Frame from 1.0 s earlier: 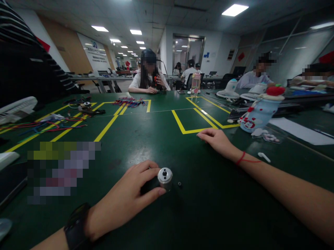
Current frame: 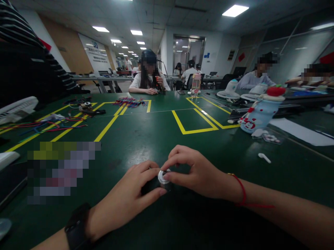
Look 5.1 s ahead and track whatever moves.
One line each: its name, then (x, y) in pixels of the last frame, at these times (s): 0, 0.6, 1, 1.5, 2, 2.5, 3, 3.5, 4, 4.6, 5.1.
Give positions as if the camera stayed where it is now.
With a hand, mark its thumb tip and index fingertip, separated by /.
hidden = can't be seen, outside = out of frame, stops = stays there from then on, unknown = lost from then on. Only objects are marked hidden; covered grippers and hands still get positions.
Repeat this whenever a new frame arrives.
small metal gear: (164, 172) (162, 173) (162, 173) (173, 168) (179, 187) (179, 187) (180, 183) (170, 172) (170, 177) (163, 176) (177, 167)
left hand: (163, 189)/(167, 179) (164, 192)/(167, 185) (156, 189)/(159, 183) (167, 191)/(170, 183) (166, 188)/(168, 181) (165, 195)/(167, 188) (166, 192)/(168, 185) (169, 193)/(173, 183) (169, 195)/(172, 183) (162, 196)/(165, 187) (168, 198)/(172, 188)
right hand: (166, 180)/(162, 174) (198, 134)/(195, 138) (167, 182)/(164, 173) (177, 174)/(176, 171) (185, 166)/(182, 164) (198, 142)/(197, 143) (184, 188)/(180, 181) (175, 175)/(170, 172) (176, 181)/(168, 177) (186, 151)/(185, 152) (182, 173)/(179, 170)

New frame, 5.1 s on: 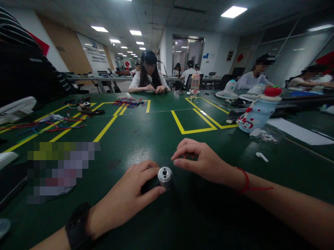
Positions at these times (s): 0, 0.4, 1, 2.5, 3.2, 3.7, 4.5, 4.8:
small metal gear: (172, 161) (176, 181) (165, 170) (165, 170) (165, 170) (175, 178) (174, 180) (172, 176)
left hand: (163, 188)/(167, 180) (163, 186)/(166, 180) (160, 186)/(162, 180) (162, 189)/(163, 184) (166, 184)/(169, 176) (163, 184)/(166, 178) (160, 185)/(162, 180) (159, 180)/(163, 174)
right hand: (175, 165)/(173, 163) (181, 186)/(176, 181) (186, 147)/(186, 147) (191, 137)/(188, 141) (172, 166)/(167, 164) (178, 180)/(175, 177) (189, 142)/(188, 143) (175, 180)/(172, 175)

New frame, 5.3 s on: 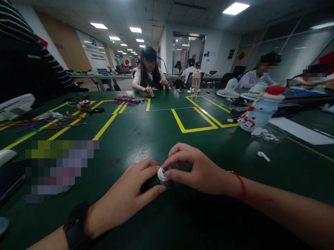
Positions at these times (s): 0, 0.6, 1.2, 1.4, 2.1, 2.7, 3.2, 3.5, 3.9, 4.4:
small metal gear: (164, 171) (165, 171) (172, 162) (181, 176) (179, 184) (172, 168) (170, 171) (170, 175) stops
left hand: (164, 186)/(167, 177) (164, 189)/(166, 182) (167, 193)/(169, 183) (164, 191)/(166, 184) (162, 189)/(164, 184) (161, 188)/(165, 180) (170, 186)/(174, 176) (171, 192)/(172, 184) (169, 196)/(171, 189) (170, 193)/(171, 184)
right hand: (167, 173)/(163, 168) (194, 136)/(192, 140) (176, 167)/(174, 164) (184, 180)/(180, 176) (197, 135)/(196, 138) (174, 172)/(172, 169) (174, 177)/(168, 173) (195, 138)/(188, 140) (201, 135)/(197, 138) (182, 164)/(177, 163)

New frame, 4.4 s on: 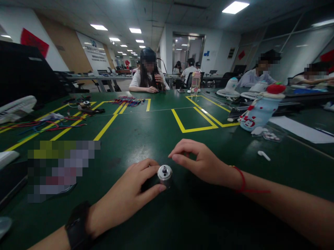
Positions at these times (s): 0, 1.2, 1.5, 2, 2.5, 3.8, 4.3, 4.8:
small metal gear: (164, 169) (164, 169) (164, 169) (175, 175) (158, 167) (158, 166) (176, 174) (158, 171)
left hand: (164, 186)/(166, 179) (163, 184)/(164, 179) (163, 185)/(165, 180) (161, 182)/(164, 176) (160, 183)/(164, 173) (160, 184)/(163, 175) (163, 179)/(165, 173) (161, 180)/(163, 174)
right hand: (175, 158)/(171, 159) (185, 156)/(183, 154) (193, 138)/(191, 139) (179, 180)/(176, 174) (160, 171)/(158, 168) (160, 169)/(158, 165) (180, 179)/(176, 175) (188, 138)/(187, 139)

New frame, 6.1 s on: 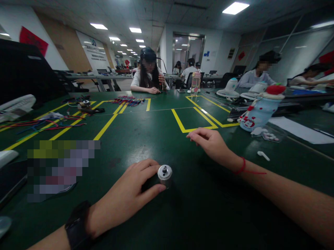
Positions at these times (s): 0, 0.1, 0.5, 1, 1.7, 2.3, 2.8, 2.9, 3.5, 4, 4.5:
small metal gear: (165, 169) (165, 169) (165, 169) (169, 156) (178, 174) (178, 173) (178, 173) (179, 174) (165, 159) stops
left hand: (164, 185)/(167, 176) (162, 181)/(165, 174) (162, 175)/(165, 168) (167, 176)/(170, 168) (166, 177)/(167, 170) (161, 177)/(163, 171) (166, 176)/(168, 169) (166, 177)/(168, 170) (166, 176)/(169, 168) (162, 173)/(165, 166) (166, 175)/(169, 168)
right hand: (190, 135)/(188, 138) (194, 130)/(192, 134) (191, 130)/(190, 134) (171, 155)/(169, 155) (182, 176)/(179, 174) (188, 136)/(188, 138) (185, 177)/(181, 170) (183, 178)/(180, 173) (174, 151)/(172, 152) (190, 129)/(189, 134) (168, 163)/(165, 160)

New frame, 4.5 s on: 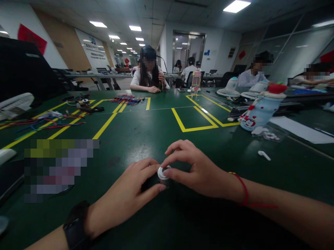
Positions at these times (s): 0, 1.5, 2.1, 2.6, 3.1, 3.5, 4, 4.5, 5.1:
small metal gear: (164, 169) (179, 187) (179, 187) (174, 173) (162, 173) (162, 173) (162, 173) (185, 177) (185, 182)
left hand: (164, 186)/(167, 177) (160, 190)/(163, 183) (164, 195)/(167, 185) (161, 191)/(163, 182) (152, 194)/(156, 184) (158, 196)/(161, 187) (168, 192)/(171, 182) (172, 192)/(174, 182) (169, 187)/(172, 178)
right hand: (166, 174)/(162, 169) (188, 143)/(187, 145) (194, 144)/(194, 144) (176, 177)/(174, 173) (161, 165)/(161, 163) (197, 130)/(195, 135) (175, 172)/(169, 165) (190, 182)/(186, 179) (190, 160)/(185, 158)

